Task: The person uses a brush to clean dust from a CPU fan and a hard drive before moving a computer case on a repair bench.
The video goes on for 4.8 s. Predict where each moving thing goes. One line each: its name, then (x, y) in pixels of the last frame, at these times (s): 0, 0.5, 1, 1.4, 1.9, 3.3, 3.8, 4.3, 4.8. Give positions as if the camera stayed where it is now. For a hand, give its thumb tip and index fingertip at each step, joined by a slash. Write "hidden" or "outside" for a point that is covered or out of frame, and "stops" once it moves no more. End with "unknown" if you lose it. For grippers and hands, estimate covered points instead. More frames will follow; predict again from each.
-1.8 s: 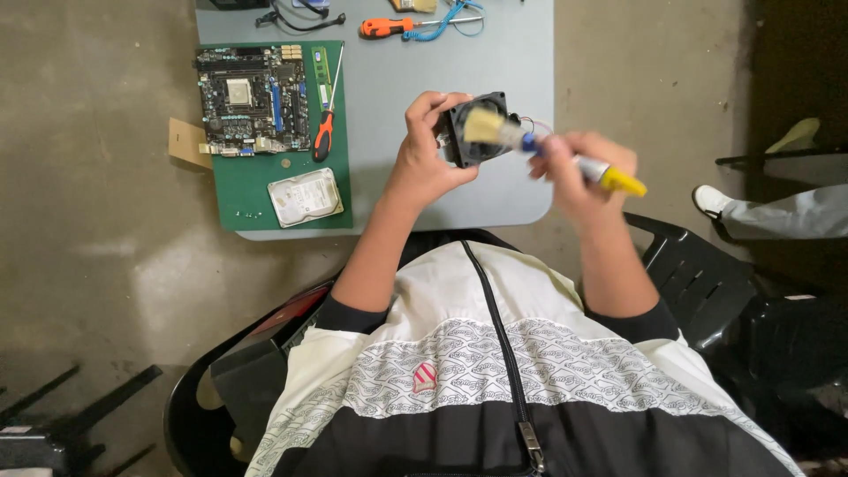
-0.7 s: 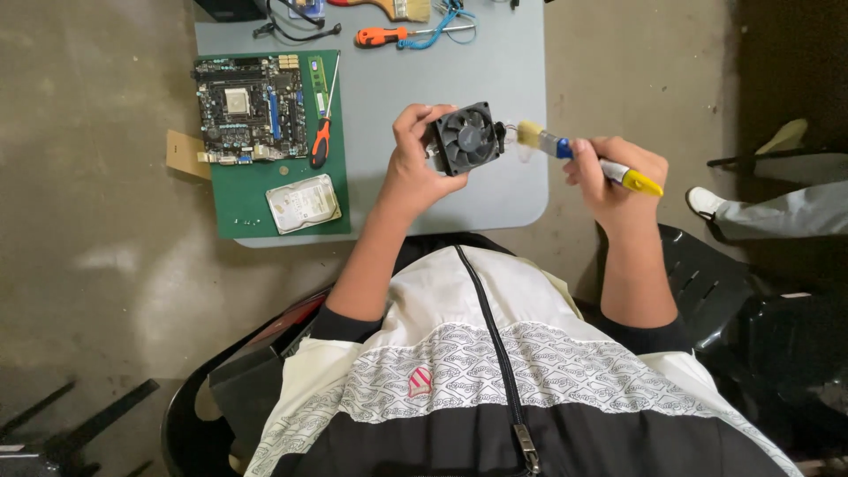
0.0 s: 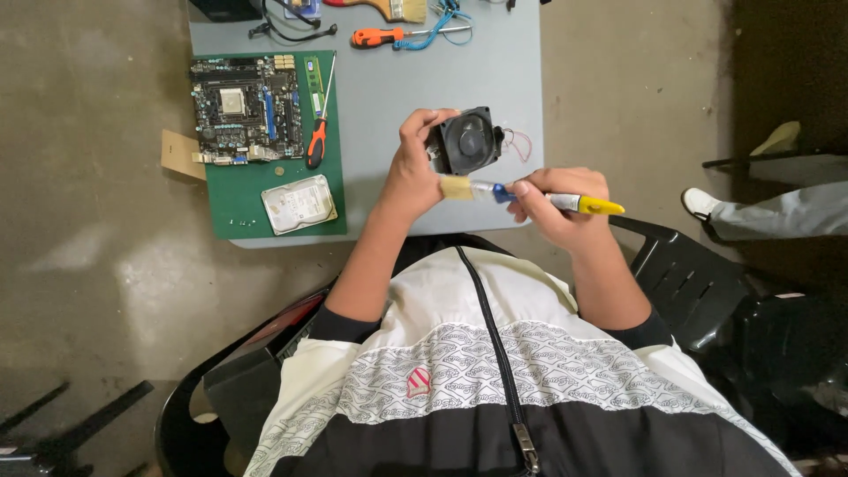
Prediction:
yellow and blue handled brush: (533, 197) (544, 167) (514, 193) (531, 182) (535, 182) (541, 141) (540, 134) (568, 107) (564, 122)
black CPU fan: (465, 140) (466, 144) (466, 148) (465, 149) (467, 146) (437, 142) stops
left hand: (464, 170)/(435, 116) (464, 174)/(444, 125) (459, 179)/(444, 128) (461, 176)/(441, 127) (461, 173)/(443, 123) (438, 164)/(407, 120) (441, 165)/(412, 120) stops
right hand: (515, 178)/(516, 193) (535, 150)/(529, 161) (501, 176)/(502, 186) (517, 169)/(516, 181) (522, 168)/(522, 181) (527, 125)/(522, 136) (535, 113)/(534, 125) (550, 101)/(551, 113) (551, 108)/(549, 122)

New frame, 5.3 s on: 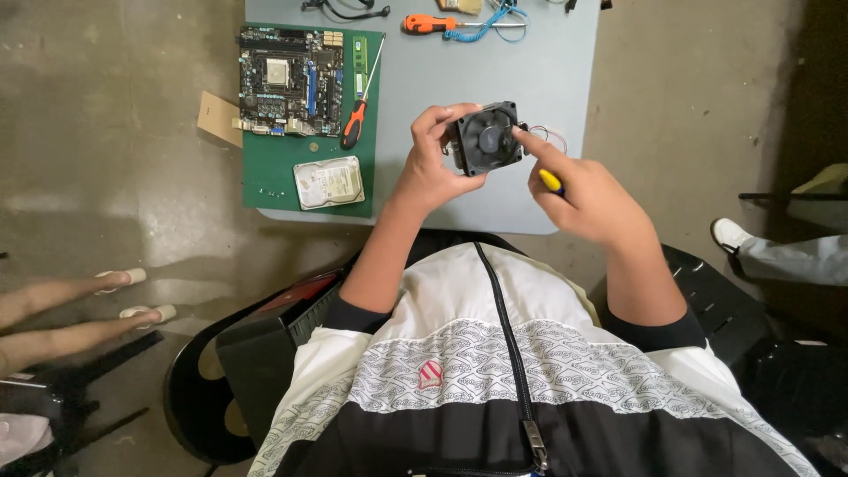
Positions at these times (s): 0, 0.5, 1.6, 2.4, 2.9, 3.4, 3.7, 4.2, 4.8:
yellow and blue handled brush: (550, 182) (578, 187) (628, 131) (602, 129) (596, 148) (568, 153) (576, 161) (583, 151) (557, 165)
right hand: (543, 188)/(521, 139) (562, 166)/(546, 156) (621, 116)/(616, 130) (588, 125)/(584, 134) (590, 130)/(584, 150) (564, 133)/(570, 144) (560, 140)/(563, 162) (570, 130)/(575, 151) (540, 145)/(548, 160)

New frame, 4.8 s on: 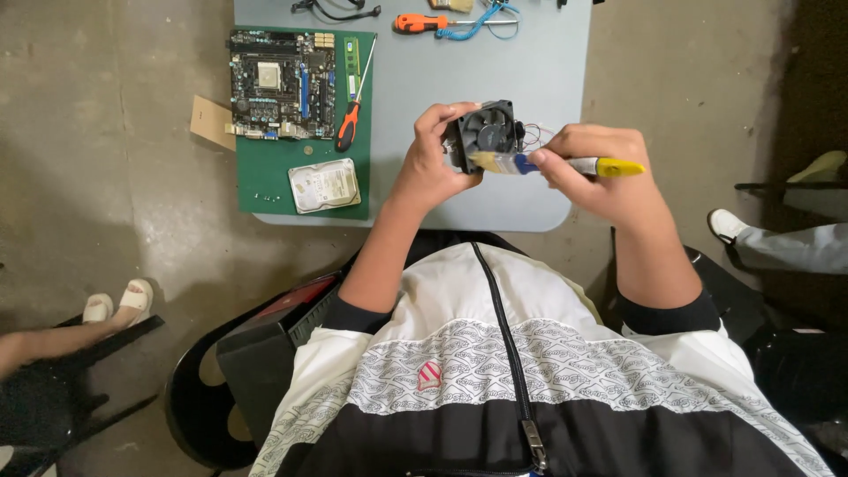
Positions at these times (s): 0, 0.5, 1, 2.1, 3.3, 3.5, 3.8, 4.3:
yellow and blue handled brush: (556, 164) (554, 144) (556, 158) (550, 152) (552, 144) (563, 132) (555, 143) (600, 157)
left hand: (480, 161)/(457, 112) (481, 160)/(455, 109) (480, 158)/(457, 108) (477, 156)/(454, 105) (482, 157)/(458, 109) (482, 157)/(461, 111) (480, 155)/(456, 108) (472, 163)/(438, 112)
right hand: (539, 144)/(548, 158) (534, 139)/(537, 154) (539, 141)/(551, 160) (533, 136)/(548, 151) (530, 139)/(541, 155) (537, 129)/(550, 145) (537, 134)/(544, 152) (583, 140)/(584, 165)

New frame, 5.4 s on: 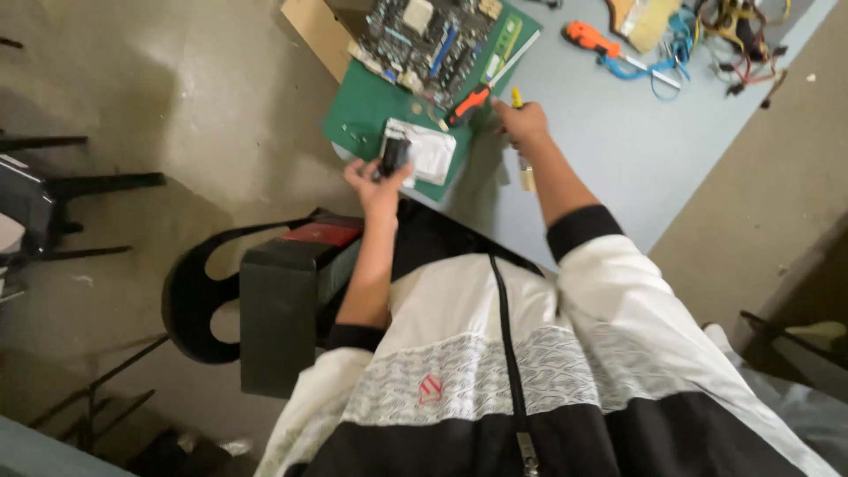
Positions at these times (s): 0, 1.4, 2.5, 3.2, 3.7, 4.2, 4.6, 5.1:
yellow and blue handled brush: (522, 139) (518, 121) (623, 203) (647, 238) (698, 285) (710, 284) (705, 265) (730, 239)
black CPU fan: (392, 158) (437, 99) (463, 102) stops
hard drive: (423, 152) (423, 152) (462, 153) (560, 166) (598, 209) (605, 216) (614, 206) (611, 200)
orange and black screwdriver: (484, 90) (508, 81) (572, 87) stops
left hand: (411, 163)/(361, 163) (447, 123)/(419, 91) (452, 146)/(468, 137) (528, 138)/(582, 146) (574, 162)/(626, 178) (594, 186)/(633, 205) (602, 172)/(646, 197) (594, 173)/(637, 189)
right hand: (489, 101)/(503, 126) (506, 120)/(516, 123) (628, 202)/(616, 196) (647, 226)/(638, 232) (692, 292)/(690, 278) (693, 288)/(689, 277) (711, 253)/(698, 254) (746, 234)/(716, 237)

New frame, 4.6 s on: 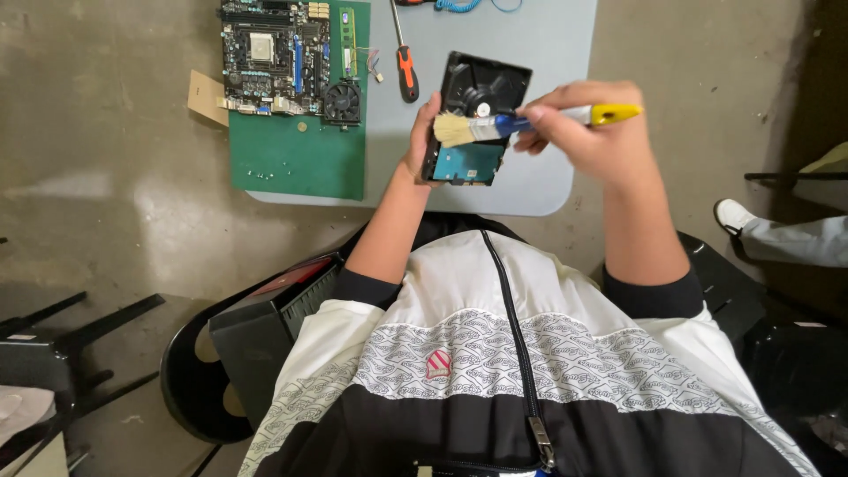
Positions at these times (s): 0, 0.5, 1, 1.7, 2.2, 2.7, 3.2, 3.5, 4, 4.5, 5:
yellow and blue handled brush: (537, 122) (555, 88) (505, 147) (488, 165) (492, 194) (463, 168) (413, 163) (396, 163) (463, 132) (524, 81) (468, 109)
hard drive: (476, 119) (475, 116) (440, 99) (413, 88) (415, 88) (361, 71) (320, 55) (319, 49) (329, 45) (355, 62) (360, 65)
left hand: (437, 92)/(499, 96) (436, 97)/(493, 94) (403, 83)/(463, 72) (372, 74)/(434, 61) (371, 85)/(426, 58) (320, 77)/(353, 43) (276, 62)/(303, 23) (279, 75)/(304, 31) (267, 51)/(317, 12) (290, 45)/(377, 19) (304, 31)/(372, 20)
right hand: (531, 107)/(528, 116) (562, 75)/(547, 94) (507, 123)/(500, 143) (482, 173)/(490, 174) (483, 207)/(479, 195) (456, 190)/(450, 176) (414, 189)/(404, 173) (399, 186)/(393, 174) (458, 142)/(458, 128) (531, 77)/(528, 68) (451, 97)/(450, 95)

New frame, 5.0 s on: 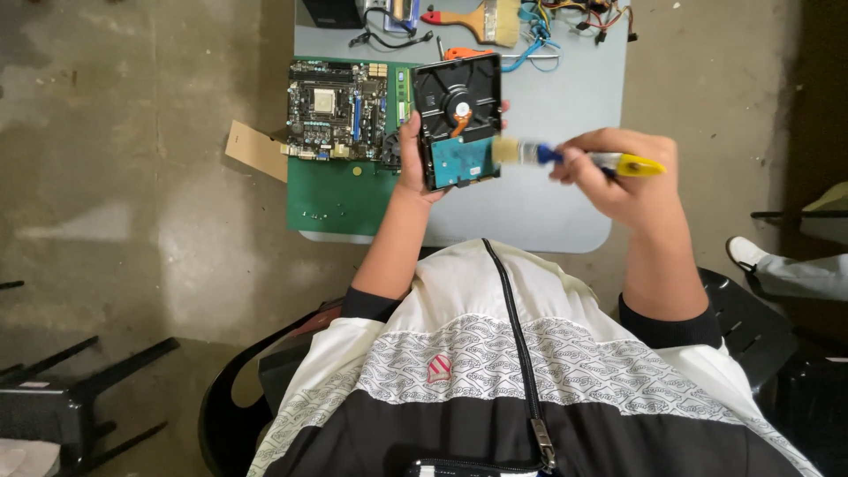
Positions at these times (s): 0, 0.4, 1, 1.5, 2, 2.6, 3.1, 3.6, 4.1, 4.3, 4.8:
yellow and blue handled brush: (576, 158) (593, 141) (591, 148) (586, 125) (589, 138) (559, 165) (567, 146) (577, 144) (578, 165) (589, 171) (599, 154)
hard drive: (458, 121) (477, 130) (489, 139) (498, 146) (493, 147) (502, 154) (499, 152) (486, 150) (485, 152) (488, 153) (497, 157)
left hand: (418, 93)/(474, 83) (432, 107)/(482, 101) (453, 121)/(501, 114) (470, 119)/(513, 120) (464, 131)/(504, 129) (478, 144)/(502, 135) (472, 141)/(503, 136) (453, 131)/(496, 130) (449, 139)/(493, 130) (452, 142)/(495, 134) (464, 146)/(508, 141)
right hand: (561, 148)/(559, 146) (579, 138)/(579, 135) (583, 147)/(578, 146) (580, 127)/(572, 126) (583, 139)/(572, 137) (564, 153)/(554, 153) (579, 132)/(567, 137) (590, 136)/(578, 135) (581, 160)/(575, 168) (585, 162)/(578, 171) (597, 152)/(589, 155)

